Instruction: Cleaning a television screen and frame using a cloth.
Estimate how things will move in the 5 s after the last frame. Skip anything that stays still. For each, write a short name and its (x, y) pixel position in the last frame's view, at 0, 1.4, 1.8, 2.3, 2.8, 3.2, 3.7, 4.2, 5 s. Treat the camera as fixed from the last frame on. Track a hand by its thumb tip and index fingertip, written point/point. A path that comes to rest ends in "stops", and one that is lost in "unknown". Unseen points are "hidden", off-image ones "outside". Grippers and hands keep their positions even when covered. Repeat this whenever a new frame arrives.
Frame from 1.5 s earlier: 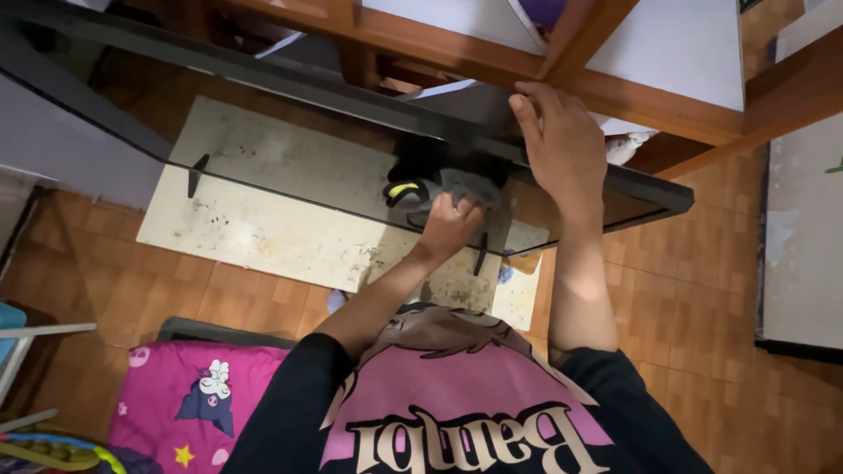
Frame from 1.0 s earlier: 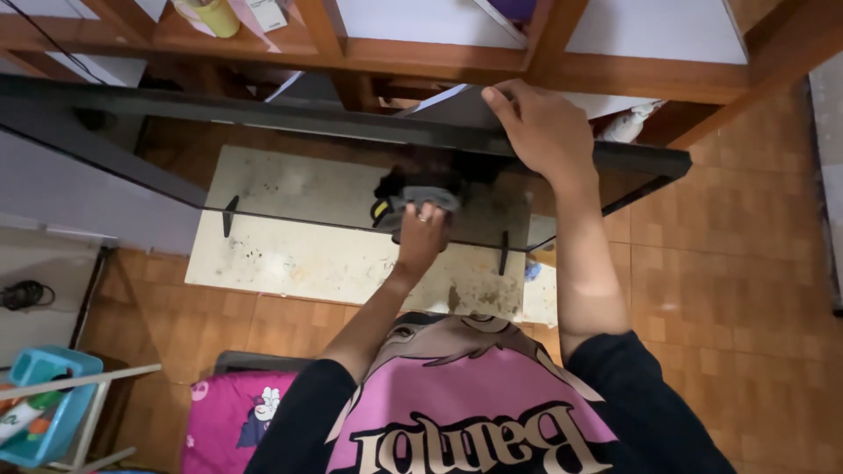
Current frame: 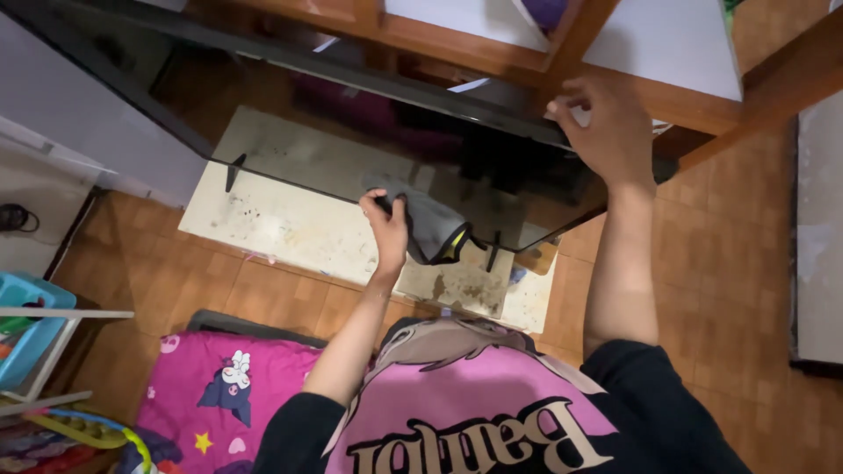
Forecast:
gray cleaning cloth with black and yellow trim: (431, 228) (487, 203) (485, 209) (489, 218) (521, 233) (516, 244) (515, 261) (516, 268) (512, 254)
left hand: (399, 199)/(383, 192) (460, 181)/(443, 175) (460, 187)/(442, 178) (462, 197)/(447, 189) (487, 214)/(474, 205) (477, 220)/(465, 206) (468, 225)/(456, 202) (465, 236)/(481, 210) (470, 228)/(457, 211)
right hand: (554, 103)/(567, 87) (564, 164)/(576, 143) (585, 174)/(604, 157) (596, 192)/(616, 166) (630, 223)/(654, 206) (663, 248)/(737, 223) (691, 258)/(712, 221) (702, 253)/(704, 234) (705, 236)/(705, 225)

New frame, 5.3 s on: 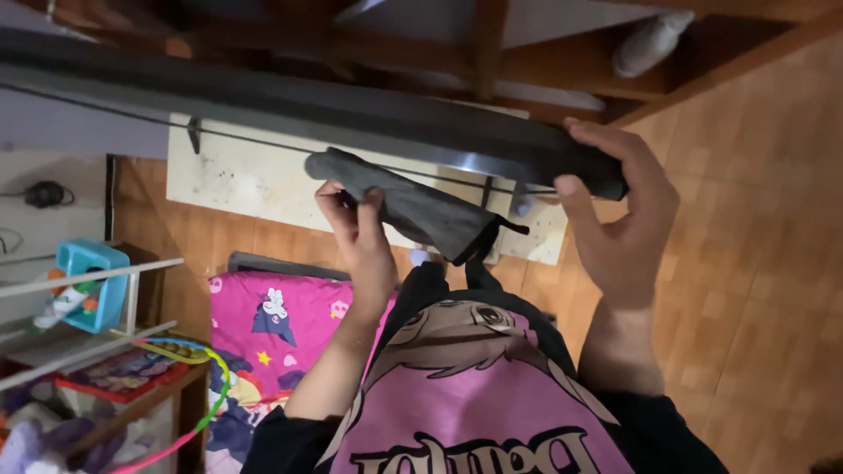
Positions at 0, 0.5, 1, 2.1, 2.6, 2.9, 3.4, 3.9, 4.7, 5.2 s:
gray cleaning cloth with black and yellow trim: (415, 208) (368, 225) (281, 233) (109, 193) (61, 179) (16, 170) (93, 133) outside (50, 139) (213, 140)
left hand: (375, 196)/(351, 180) (332, 210)/(305, 203) (244, 227)/(218, 226) (68, 187)/(50, 188) (23, 177)/(10, 181) outside (57, 125)/(48, 131) outside (40, 133)/(30, 137) (175, 134)/(181, 141)
right hand: (558, 173)/(579, 141) (403, 211)/(390, 151) (195, 186)/(155, 152) outside outside outside outside outside (8, 182)/outside (4, 178)/outside

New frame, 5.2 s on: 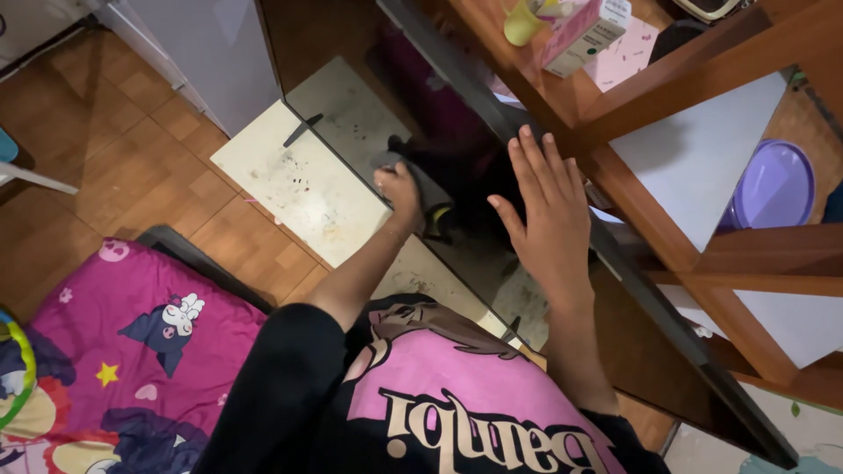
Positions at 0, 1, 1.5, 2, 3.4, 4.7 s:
gray cleaning cloth with black and yellow trim: (421, 191) (441, 206) (375, 228) (360, 283) (306, 180) (363, 156)
left hand: (400, 163)/(390, 167) (408, 172)/(414, 177) (326, 198)/(348, 192) (341, 245)/(343, 237) outside outside
right hand: (490, 197)/(513, 141) (499, 193)/(518, 143) (457, 216)/(469, 174) (369, 268)/(352, 262) (313, 172)/(306, 172) (361, 146)/(362, 151)

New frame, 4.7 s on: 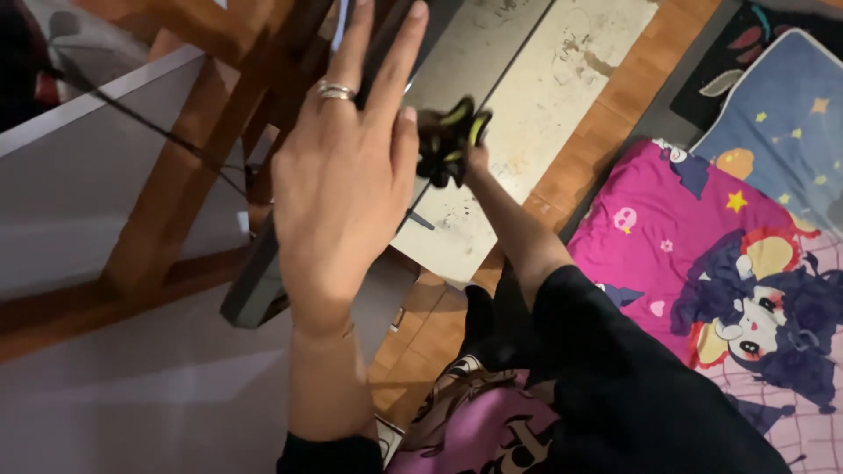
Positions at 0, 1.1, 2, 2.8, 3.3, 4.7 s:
gray cleaning cloth with black and yellow trim: (457, 138) (410, 222) (435, 154) (437, 128) (419, 167) (493, 83)
left hand: (400, 104)/(411, 21) (393, 150)/(419, 39) (408, 126)/(392, 57) outside outside outside
right hand: (449, 142)/(447, 141) (417, 191)/(410, 181) (451, 128)/(443, 121) (490, 49)/(475, 47) (472, 86)/(472, 79) (490, 72)/(506, 69)

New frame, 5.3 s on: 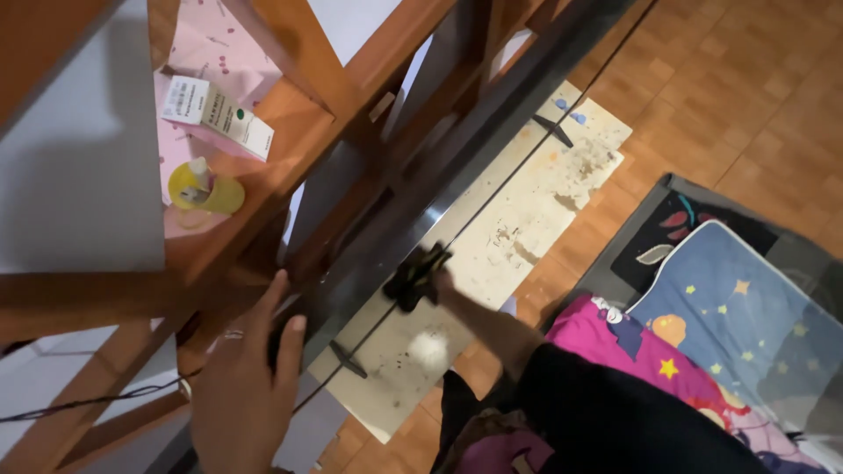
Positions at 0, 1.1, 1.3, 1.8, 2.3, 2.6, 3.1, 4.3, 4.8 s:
gray cleaning cloth with black and yellow trim: (419, 275) (480, 187) (443, 228) (465, 207) (424, 265) (470, 212) hidden (489, 202) (499, 192)
left hand: (299, 318)/(279, 273) (466, 109)/(435, 69) (464, 109)/(435, 71) (465, 107)/(437, 73) (452, 123)/(429, 92) (469, 125)/(444, 95) (476, 139)/(447, 109) (478, 141)/(447, 114) (474, 145)/(446, 117)
right hand: (413, 263)/(409, 252) (477, 180)/(478, 166) (463, 185)/(461, 172) (471, 183)/(462, 178) (454, 183)/(445, 184) (447, 209)/(448, 206) (482, 193)/(479, 186) (499, 184)/(482, 181) (463, 220)/(449, 214)

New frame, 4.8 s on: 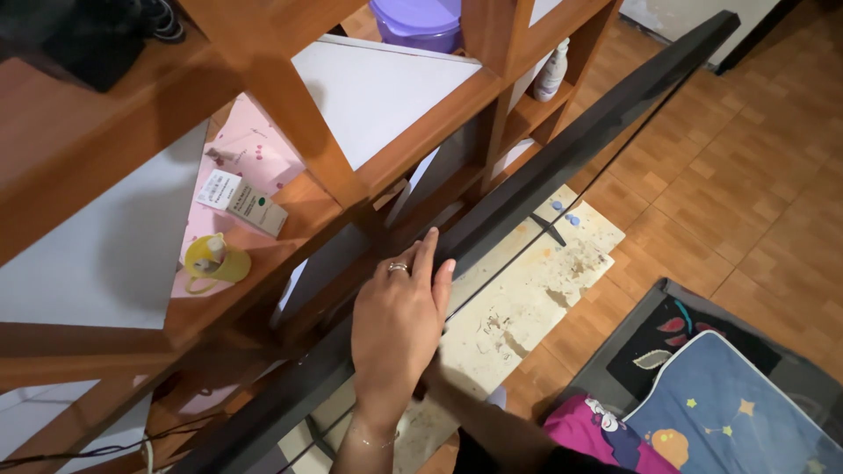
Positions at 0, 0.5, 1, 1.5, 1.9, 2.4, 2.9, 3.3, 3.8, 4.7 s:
gray cleaning cloth with black and yellow trim: (489, 281) (499, 273) (425, 386) (500, 274) (502, 273) (504, 273) (478, 305) (486, 287) (497, 264) (509, 241)
left hand: (451, 261)/(430, 232) (456, 262)/(434, 234) (456, 260)/(435, 232) (463, 256)/(439, 227) (460, 262)/(436, 232) (460, 258)/(436, 231) (487, 274)/(484, 215) (582, 245)/(589, 183) (547, 183)/(555, 137) (544, 182)/(527, 138)
right hand: (453, 303)/(441, 295) (492, 268)/(502, 256) (439, 300)/(424, 301) (491, 269)/(508, 261) (456, 292)/(435, 290) (494, 267)/(517, 261) (481, 286)/(469, 283) (504, 256)/(527, 247) (495, 252)/(506, 243) (512, 235)/(516, 226)

